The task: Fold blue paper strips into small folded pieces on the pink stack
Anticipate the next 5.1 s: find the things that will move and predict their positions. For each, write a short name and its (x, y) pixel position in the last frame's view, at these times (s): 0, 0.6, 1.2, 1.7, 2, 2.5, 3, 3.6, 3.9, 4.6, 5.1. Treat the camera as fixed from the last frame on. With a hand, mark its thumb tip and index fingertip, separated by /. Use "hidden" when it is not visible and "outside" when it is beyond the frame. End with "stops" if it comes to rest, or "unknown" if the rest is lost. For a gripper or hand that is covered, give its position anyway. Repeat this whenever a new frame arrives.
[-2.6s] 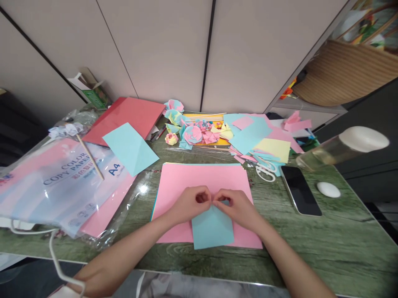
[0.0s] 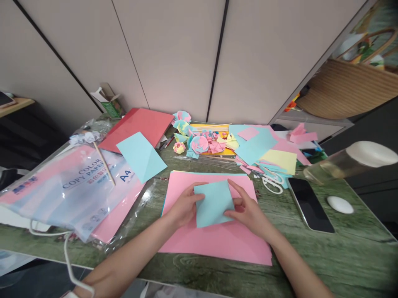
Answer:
small blue paper square: (214, 204) (215, 213) (215, 207) (219, 208) (218, 213) (215, 217) stops
left hand: (205, 197)/(207, 185) (209, 203)/(213, 192) (208, 201)/(213, 191) (216, 205)/(214, 192) (214, 202)/(214, 192) (210, 225)/(219, 210) (213, 241)/(215, 215) (214, 239)/(214, 215) (213, 238)/(214, 215) (215, 244)/(214, 216) (216, 242)/(214, 217)
right hand: (226, 212)/(229, 181) (230, 208)/(226, 194) (227, 205)/(227, 201) (227, 200)/(234, 195) (231, 198)/(232, 186) (222, 228)/(216, 210) (223, 229)/(216, 209) (223, 231)/(216, 210) (223, 230)/(216, 209) (222, 231)/(216, 210) (219, 230)/(216, 211)

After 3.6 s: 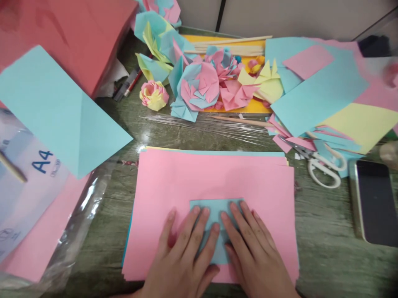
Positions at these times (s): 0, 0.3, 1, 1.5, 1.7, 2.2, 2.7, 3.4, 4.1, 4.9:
small blue paper square: (216, 230) (218, 230) (219, 229) (219, 229) (217, 230) (217, 229) (218, 228) (218, 229) (217, 229) (222, 236)
left hand: (217, 266)/(219, 228) (216, 266)/(219, 228) (219, 276)/(219, 228) (220, 274)/(219, 228) (221, 273)/(219, 228) (221, 271)/(220, 227) (220, 270)/(219, 226) unknown
right hand: (231, 245)/(222, 219) (230, 244)/(223, 217) (229, 244)/(222, 218) (225, 247)/(222, 219) (223, 247)/(221, 218) (223, 246)/(221, 217) (223, 245)/(221, 218) (223, 244)/(222, 219) (224, 245)/(220, 218) (242, 257)/(244, 236)

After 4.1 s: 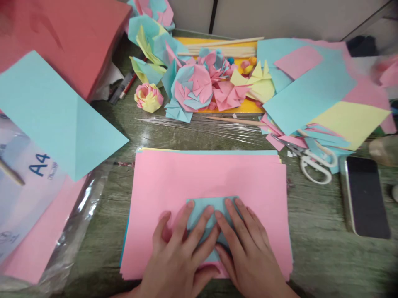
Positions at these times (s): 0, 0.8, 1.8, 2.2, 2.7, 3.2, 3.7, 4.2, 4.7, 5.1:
small blue paper square: (213, 227) (223, 255) (223, 280) (225, 286) (219, 291) (226, 295) (228, 295) outside outside outside
left hand: (217, 268)/(219, 227) (223, 278)/(224, 231) (184, 268)/(196, 244) (189, 242)/(195, 232) (202, 236)/(200, 237) (200, 238)/(202, 237) (210, 241)/(211, 235) (174, 241)/(177, 235) (213, 243)/(207, 241) (195, 241)/(195, 240)
right hand: (220, 242)/(216, 216) (237, 253)/(238, 232) (250, 252)/(240, 231) (252, 248)/(245, 237) (222, 233)/(221, 235) (276, 236)/(273, 237) (230, 235)/(226, 232) (248, 242)/(239, 236) (230, 247)/(228, 247) (283, 238)/(276, 236)

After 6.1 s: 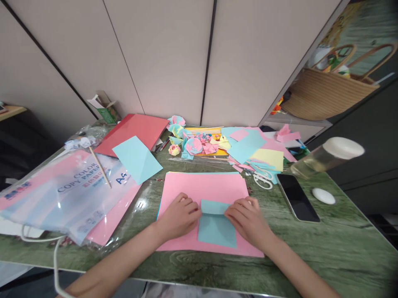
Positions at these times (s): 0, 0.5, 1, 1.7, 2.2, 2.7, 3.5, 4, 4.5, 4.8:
black and gray pen: hidden hidden hidden (226, 221) (281, 220) (250, 226) (249, 235) (315, 198) (318, 210) (318, 210)
left hand: (195, 215)/(195, 216) (162, 149)/(163, 148) unknown
right hand: (229, 214)/(227, 215) (229, 223)/(224, 217) (234, 227)/(226, 223) (233, 240)/(221, 221) (266, 218)/(265, 213) (248, 226)/(245, 225) (240, 235)/(241, 238) (341, 224)/(318, 206) (266, 220)/(258, 208) (225, 214)/(219, 198)

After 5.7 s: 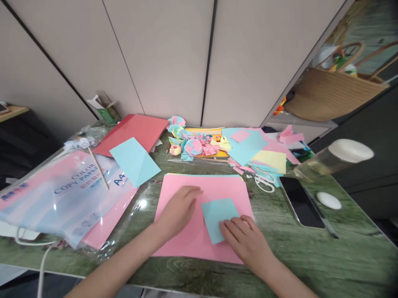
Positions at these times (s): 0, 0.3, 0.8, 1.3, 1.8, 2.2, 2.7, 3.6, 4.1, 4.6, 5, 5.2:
small blue paper square: (221, 219) (214, 217) (216, 200) (212, 200) (212, 200) (212, 200) (213, 197) (214, 200) (211, 200) stops
left hand: (195, 203)/(206, 196) (209, 250)/(215, 223) (203, 223)/(212, 213) (219, 253)/(219, 222) (219, 250)/(219, 221) (218, 248)/(218, 221) unknown
right hand: (232, 233)/(219, 228) (227, 240)/(220, 229) (228, 213)/(231, 218) (230, 210)/(232, 212) (229, 210)/(232, 212) (229, 209)/(232, 213) (230, 208)/(232, 212) stops

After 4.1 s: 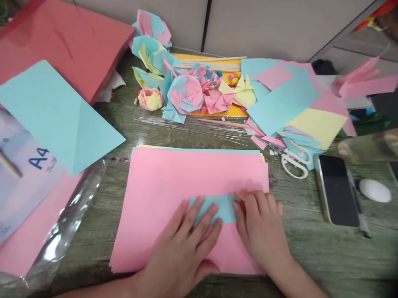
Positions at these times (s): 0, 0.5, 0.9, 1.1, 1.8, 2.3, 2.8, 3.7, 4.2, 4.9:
small blue paper square: (214, 209) (214, 210) (214, 210) (214, 210) (214, 210) (214, 210) (215, 210) (219, 213) (218, 214) (217, 217)
right hand: (237, 206)/(238, 202) (236, 206)/(238, 202) (237, 204)/(239, 202) (237, 204)/(239, 202) (237, 205)/(232, 195) (237, 205)/(233, 195) (237, 204)/(232, 194) (244, 245)/(236, 227) (247, 244)/(238, 227) (256, 250)/(241, 231)

